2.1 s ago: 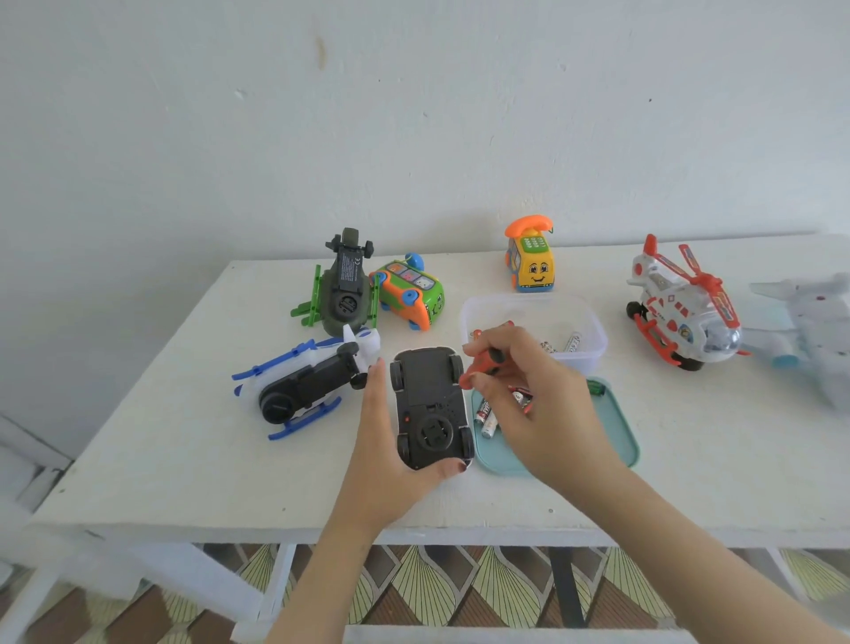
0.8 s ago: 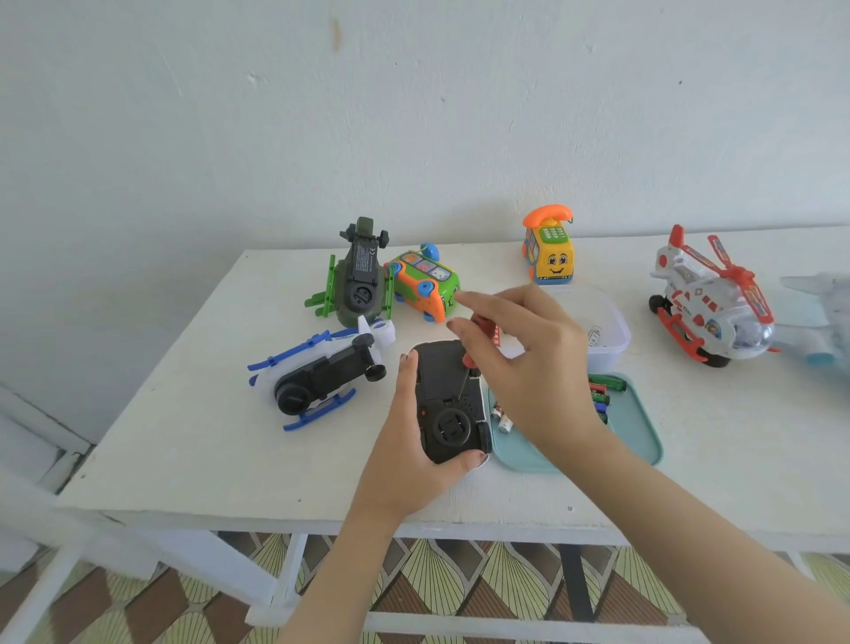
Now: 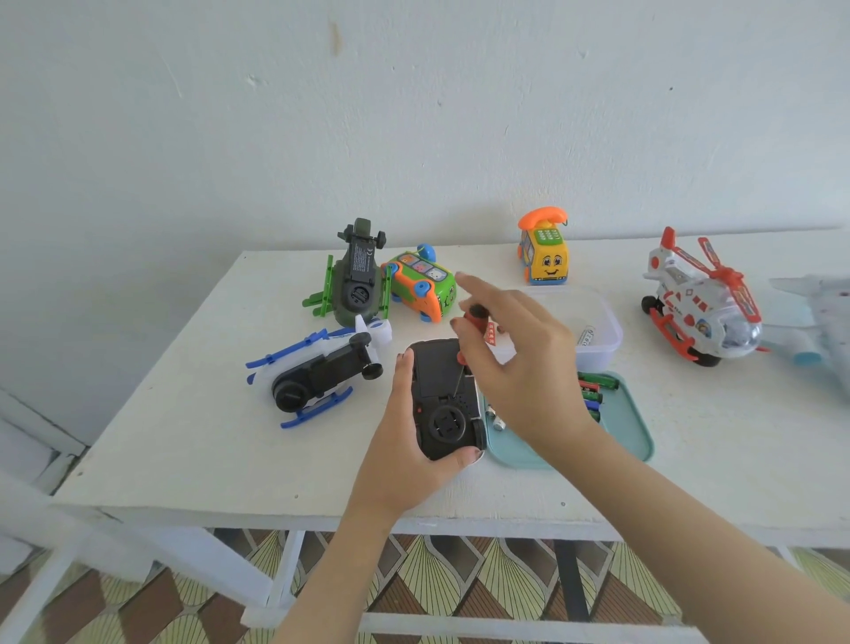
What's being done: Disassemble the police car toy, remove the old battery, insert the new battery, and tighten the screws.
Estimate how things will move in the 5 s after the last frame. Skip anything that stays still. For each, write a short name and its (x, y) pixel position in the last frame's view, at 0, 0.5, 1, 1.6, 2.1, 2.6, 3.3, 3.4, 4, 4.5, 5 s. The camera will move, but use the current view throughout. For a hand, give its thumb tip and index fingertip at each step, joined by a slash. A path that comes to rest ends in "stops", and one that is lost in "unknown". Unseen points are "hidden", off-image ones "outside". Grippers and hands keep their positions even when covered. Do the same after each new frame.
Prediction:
police car toy: (446, 400) (447, 400) (447, 401) (447, 401) (446, 400) (444, 400) (434, 395) (433, 396) (422, 399) stops
red-handled screwdriver: (465, 353) (467, 354) (467, 354) (464, 354) (468, 349) (477, 360) (535, 387) (534, 382) (520, 410) (501, 435) (485, 438)
left hand: (479, 447)/(412, 348) (482, 448)/(412, 348) (480, 448)/(412, 349) (480, 448)/(412, 349) (481, 449)/(412, 351) (479, 451)/(413, 352) (475, 445)/(400, 375) (472, 448)/(412, 387) (441, 442)/(390, 392) (439, 437)/(377, 381) (440, 435)/(378, 392)
right hand: (463, 319)/(459, 281) (472, 322)/(456, 290) (444, 325)/(444, 299) (468, 326)/(455, 294) (451, 337)/(455, 305) (487, 336)/(470, 301) (554, 353)/(568, 376) (558, 363)/(565, 380) (532, 420)/(528, 416) (508, 447)/(518, 450) (490, 450)/(498, 448)

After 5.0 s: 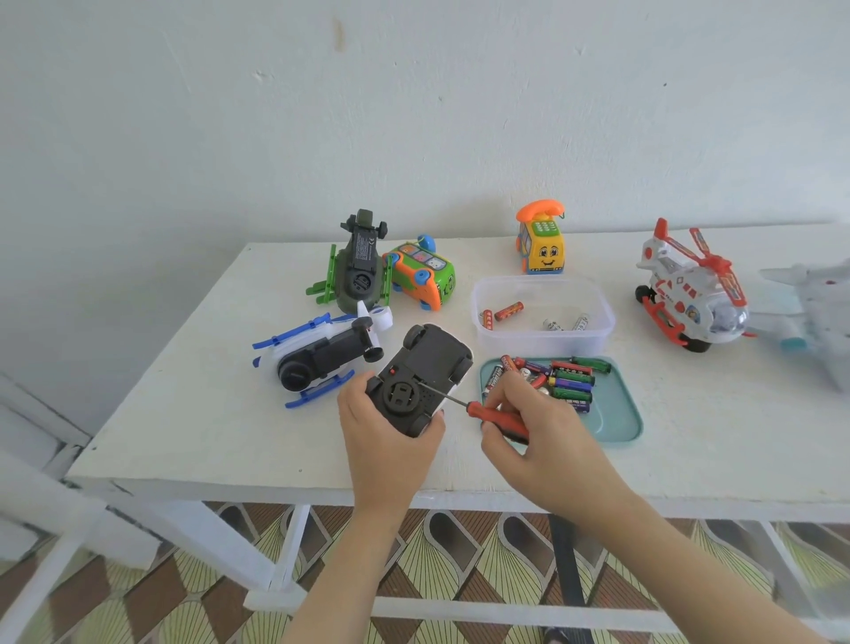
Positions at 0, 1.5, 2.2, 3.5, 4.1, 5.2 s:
police car toy: (418, 378) (408, 373) (403, 376) (485, 288) (491, 271) (492, 249)
red-handled screwdriver: (479, 410) (475, 368) (483, 374) (566, 283) (579, 278) (582, 257)
black battery cover: (432, 356) (433, 334) (441, 354) hidden hidden hidden
white AA battery: hidden (425, 373) (419, 380) (506, 285) (508, 267) (507, 245)
black Eveready battery: hidden (417, 366) (412, 373) (498, 275) (501, 257) (503, 237)
gold and black battery: hidden (408, 360) (405, 365) (491, 263) (495, 248) (499, 228)
left hand: (437, 413)/(379, 372) (418, 398)/(369, 350) (416, 401)/(363, 368) (499, 324)/(452, 269) (500, 296)/(460, 259) (490, 277)/(463, 233)
right hand: (484, 422)/(492, 419) (473, 385)/(486, 384) (486, 388)/(485, 369) (575, 288)/(559, 293) (585, 286)/(573, 281) (588, 259)/(574, 258)

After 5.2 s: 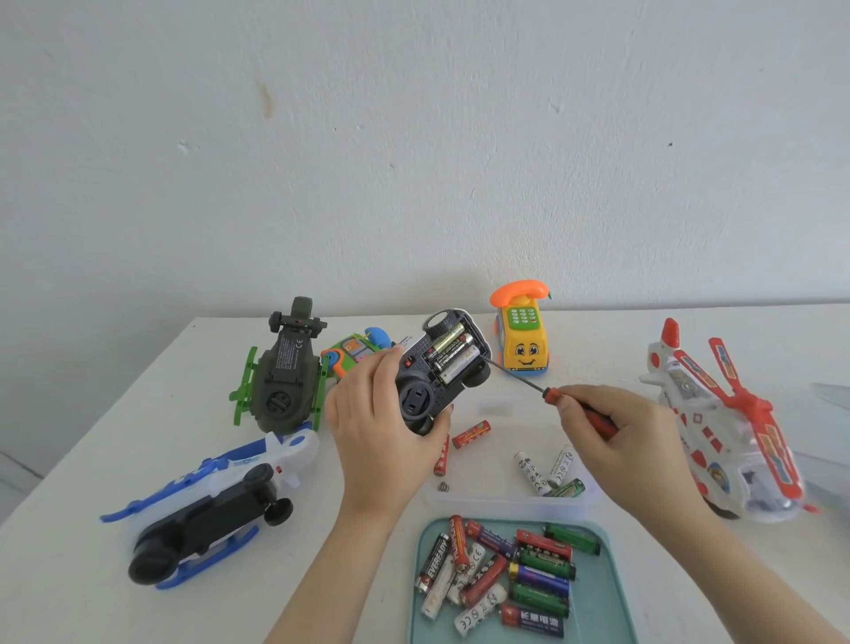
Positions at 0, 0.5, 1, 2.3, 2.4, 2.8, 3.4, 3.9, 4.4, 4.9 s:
police car toy: (440, 369) (443, 370) (449, 370) (455, 370) (456, 370) (462, 378) (463, 376) (471, 379) (457, 362) (453, 358)
red-handled screwdriver: (554, 396) (545, 391) (544, 414) (564, 393) (564, 395) (579, 406) (564, 410) (571, 422) (553, 415) (522, 408)
white AA battery: (460, 364) (462, 366) (469, 367) (475, 370) (477, 370) (482, 381) (482, 381) (476, 426) hidden hidden
black Eveready battery: (454, 352) (458, 355) (463, 355) (472, 356) (473, 356) (478, 368) (479, 368) (491, 373) (474, 346) (468, 339)
gold and black battery: (449, 340) (454, 344) (460, 345) (470, 345) (471, 346) (478, 357) (478, 361) (491, 364) (470, 334) (462, 326)
left hand: (439, 402)/(396, 352) (439, 398)/(407, 349) (443, 399)/(414, 346) (447, 397)/(421, 344) (445, 395)/(422, 344) (450, 403)/(431, 350) (446, 399)/(435, 350) (463, 402)/(444, 347) (464, 395)/(419, 337) (462, 391)/(412, 337)
right hand: (563, 400)/(543, 395) (554, 392)/(536, 401) (550, 415)/(534, 420) (569, 394)/(552, 405) (569, 395)/(553, 405) (584, 406)/(570, 425) (573, 406)/(558, 431) (576, 418)/(562, 433) (553, 423)/(543, 429) (521, 416)/(508, 417)

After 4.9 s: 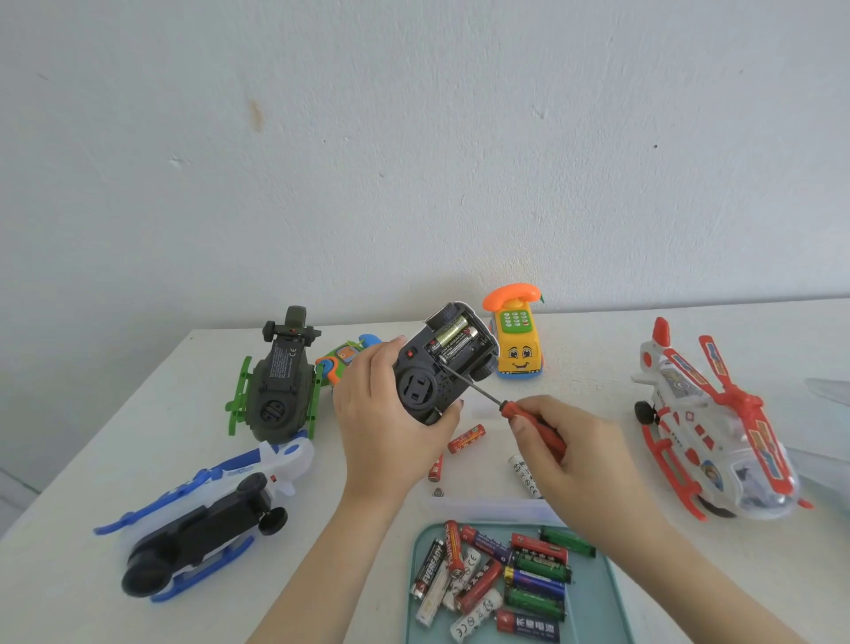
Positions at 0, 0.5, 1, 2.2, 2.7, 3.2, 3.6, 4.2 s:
police car toy: (444, 363) (447, 363) (441, 364) (439, 375) (452, 376) (462, 369) (466, 367) (452, 377)
red-handled screwdriver: (511, 410) (485, 415) (532, 394) (566, 424) (545, 413) (499, 419) (486, 438) (542, 396)
black Eveready battery: (458, 343) (458, 347) (456, 346) (463, 378) (505, 489) stops
gold and black battery: (452, 331) (451, 336) (450, 336) (452, 350) (463, 348) (470, 342) (472, 340) (464, 351)
left hand: (453, 395)/(402, 342) (451, 404)/(408, 350) (447, 402)/(401, 345) (438, 409)/(404, 352) (453, 412)/(415, 349) (461, 403)/(421, 348) (469, 402)/(428, 349) (454, 414)/(415, 351)
right hand: (511, 418)/(497, 420) (478, 415)/(482, 410) (531, 402)/(519, 403) (565, 426)/(559, 449) (546, 421)/(536, 430) (490, 423)/(501, 440) (477, 442)/(497, 456) (537, 399)/(546, 418)

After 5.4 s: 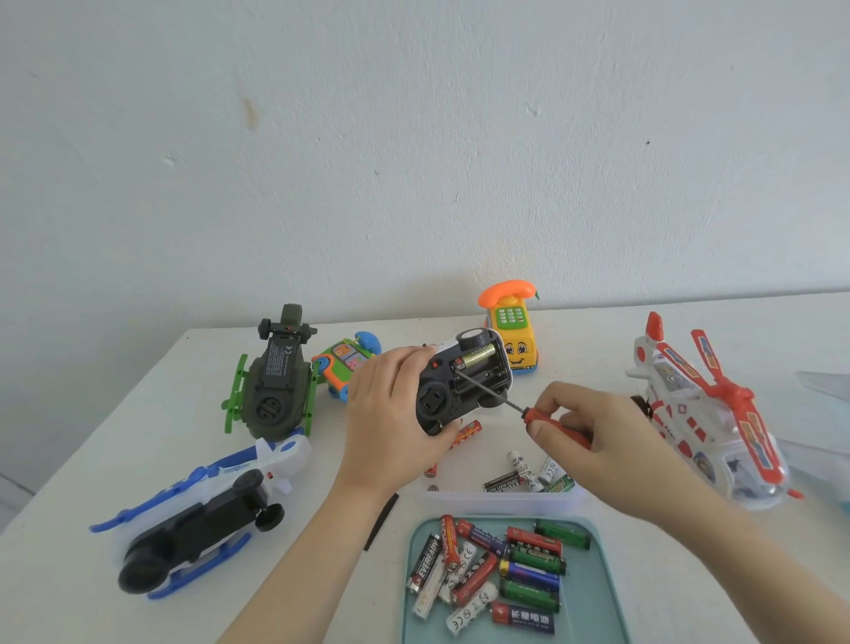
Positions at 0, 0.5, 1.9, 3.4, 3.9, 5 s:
police car toy: (461, 378) (466, 370) (425, 379) (300, 567) (294, 625) (291, 638)
red-handled screwdriver: (534, 417) (507, 418) (536, 466) outside stops
gold and black battery: (477, 356) (476, 345) (505, 432) stops
white Heybright battery: hidden hidden outside hidden outside (297, 570)
left hand: (457, 409)/(430, 347) (451, 404)/(430, 345) (413, 410)/(380, 361) (343, 596)/(276, 540) outside/(267, 530) outside/(266, 551)
right hand: (526, 417)/(534, 435) (501, 415)/(517, 435) (533, 454)/(539, 482) (459, 620)/(467, 593) outside (310, 539)/(303, 528)

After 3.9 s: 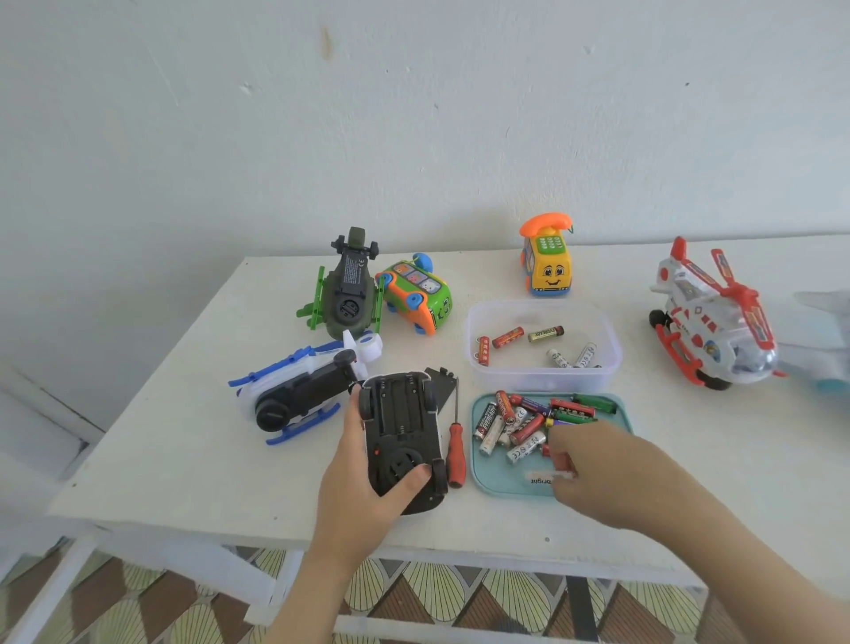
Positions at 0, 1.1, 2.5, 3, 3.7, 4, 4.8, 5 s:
white Heybright battery: (547, 477) (401, 405) stops
white battery with black symbols: (526, 446) hidden (525, 454) (521, 454) (470, 378) (456, 383) (421, 396) (421, 394)
left hand: (429, 465)/(372, 382) (437, 492)/(380, 389) (435, 492)/(375, 392) stops
right hand: (550, 462)/(555, 462) (412, 382)/(401, 380) (528, 474)/(508, 465) (517, 475)/(496, 456) (471, 395)/(453, 355) (410, 408)/(403, 415) (399, 416)/(437, 373) (405, 410)/(431, 390)

